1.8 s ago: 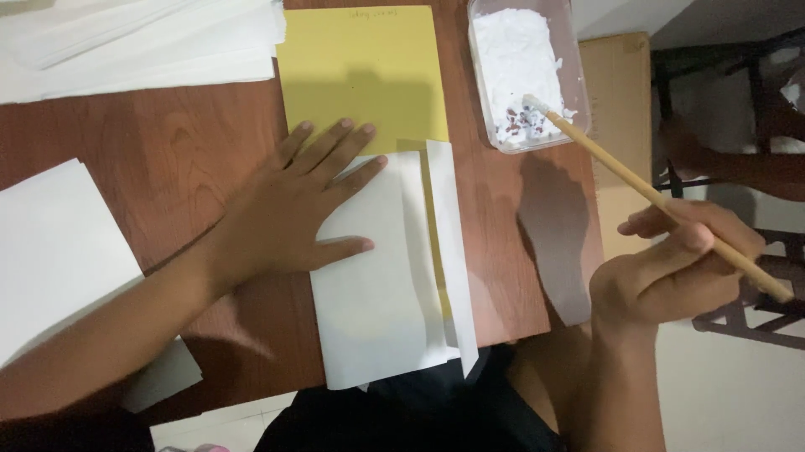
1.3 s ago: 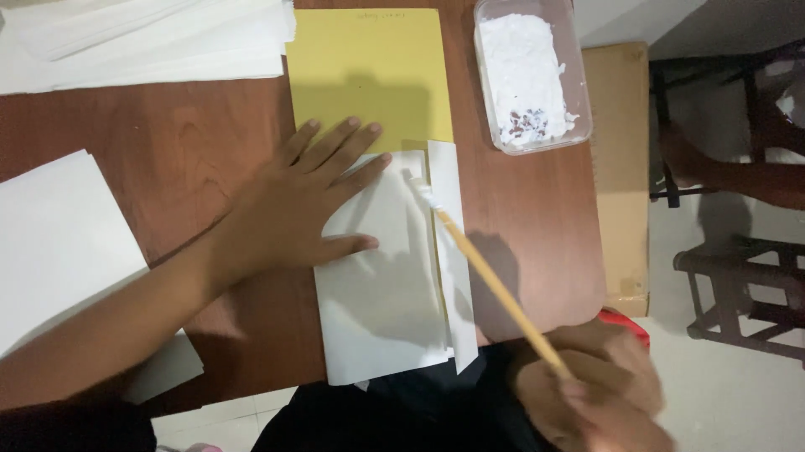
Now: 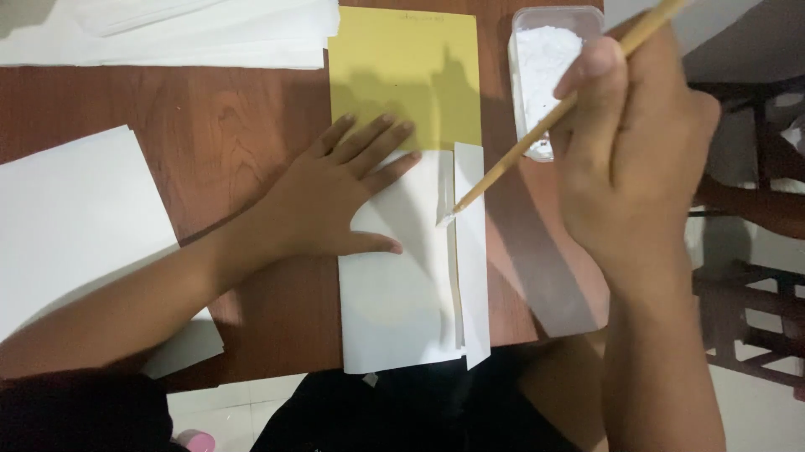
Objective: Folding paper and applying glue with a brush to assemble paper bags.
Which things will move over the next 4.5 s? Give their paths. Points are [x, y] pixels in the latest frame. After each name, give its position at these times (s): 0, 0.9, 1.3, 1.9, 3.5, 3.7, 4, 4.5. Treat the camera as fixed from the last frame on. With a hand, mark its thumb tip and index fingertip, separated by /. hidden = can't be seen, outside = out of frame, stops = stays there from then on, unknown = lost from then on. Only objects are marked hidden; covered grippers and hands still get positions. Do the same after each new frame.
wooden glue brush: [566, 105] [709, 229] [758, 191] [558, 351] [565, 363] [581, 381] [568, 382] [711, 248]
left hand: [401, 252]/[418, 153] [390, 218]/[415, 157] [385, 211]/[417, 158] [403, 251]/[416, 153] stops
right hand: [613, 58]/[570, 85] [795, 312]/[724, 289] outside/[768, 187] [573, 385]/[566, 378] [592, 393]/[572, 376] [617, 406]/[584, 391] [630, 431]/[604, 408] [732, 303]/[732, 312]

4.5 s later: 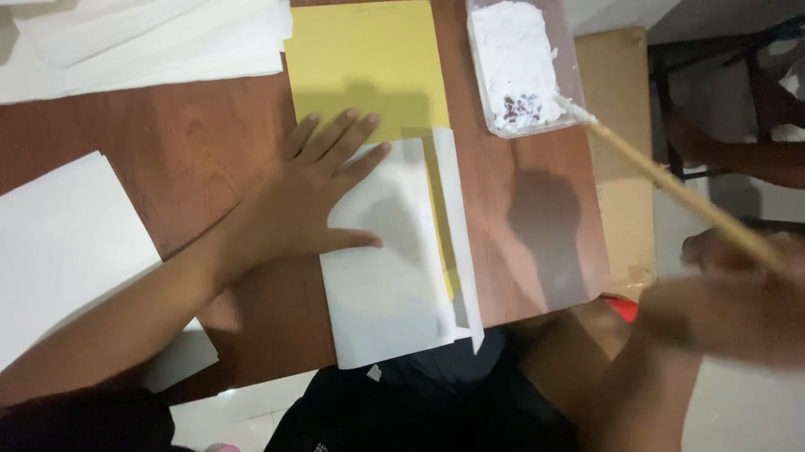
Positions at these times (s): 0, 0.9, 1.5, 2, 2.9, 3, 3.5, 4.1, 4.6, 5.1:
wooden glue brush: [694, 201] [541, 379] [518, 400] [595, 376] [592, 307] [584, 382] [705, 182] [696, 215] [508, 409] [556, 422]
left hand: [382, 242]/[386, 144] [382, 256]/[387, 144] [375, 265]/[381, 144] [374, 265]/[381, 144] [376, 263]/[383, 144] [378, 262]/[383, 141] [381, 260]/[385, 144] [381, 259]/[386, 143] [377, 263]/[383, 142] [376, 264]/[381, 144]
right hand: [721, 254]/[722, 263] [593, 349]/[605, 377] [547, 418]/[540, 425] [602, 343]/[654, 386] [613, 298]/[590, 284] [613, 439]/[589, 419] [735, 210]/[692, 238] outside/[711, 243] [525, 400]/[543, 414] [532, 408]/outside

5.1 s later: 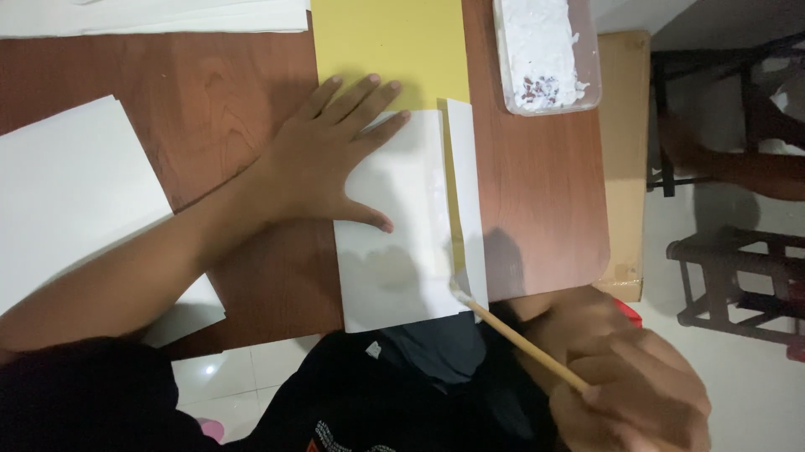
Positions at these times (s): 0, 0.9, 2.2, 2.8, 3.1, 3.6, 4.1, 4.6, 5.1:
wooden glue brush: [576, 383] [599, 361] [662, 316] [598, 381] [602, 395] [568, 327] [603, 354] [574, 405] [711, 195]
right hand: [553, 369]/[584, 421] [664, 400]/[611, 367] [773, 317]/[765, 332] [644, 333]/[596, 388] [663, 406]/[668, 412] [590, 335]/[556, 322] [627, 376]/[600, 348] [589, 407]/[570, 390] [796, 292]/[748, 255]

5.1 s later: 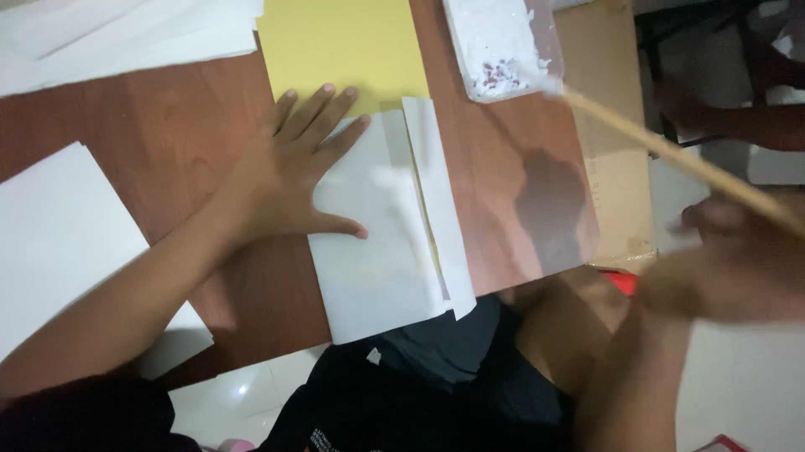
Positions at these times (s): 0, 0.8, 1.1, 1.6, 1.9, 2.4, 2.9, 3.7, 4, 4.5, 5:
wooden glue brush: [686, 159] [583, 81] stops
left hand: [363, 237]/[363, 119] [364, 230]/[365, 121] [367, 227]/[366, 121] [369, 211]/[367, 120] [372, 216]/[367, 118] [371, 211]/[366, 113] [370, 210]/[365, 112] [360, 183]/[365, 116] [370, 176]/[363, 124] [355, 175]/[395, 120] [352, 170]/[395, 116]
right hand: [781, 251]/[731, 218] [611, 120]/[602, 109] [564, 162]/[559, 138] [446, 202]/[436, 151] [442, 208]/[426, 160] [442, 204]/[424, 164] [419, 173]/[425, 174] [441, 172]/[412, 147] [425, 150]/[410, 147] [436, 190]/[413, 163] [385, 292]/[402, 185]

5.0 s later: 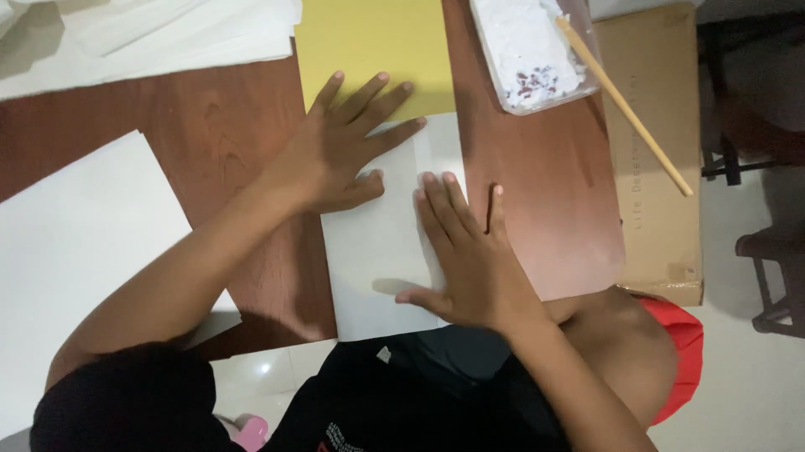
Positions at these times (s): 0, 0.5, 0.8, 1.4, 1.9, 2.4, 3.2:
left hand: [375, 173]/[420, 124] [373, 174]/[419, 123] [374, 174]/[418, 123] [373, 176]/[416, 122] [375, 173]/[415, 121] [393, 240]/[392, 187] [396, 325]/[435, 283]
right hand: [394, 295]/[420, 192] [386, 324]/[415, 215] [383, 348]/[413, 234] [389, 404]/[420, 289] [398, 435]/[419, 333] [461, 334]/[471, 302] [458, 318]/[460, 289]

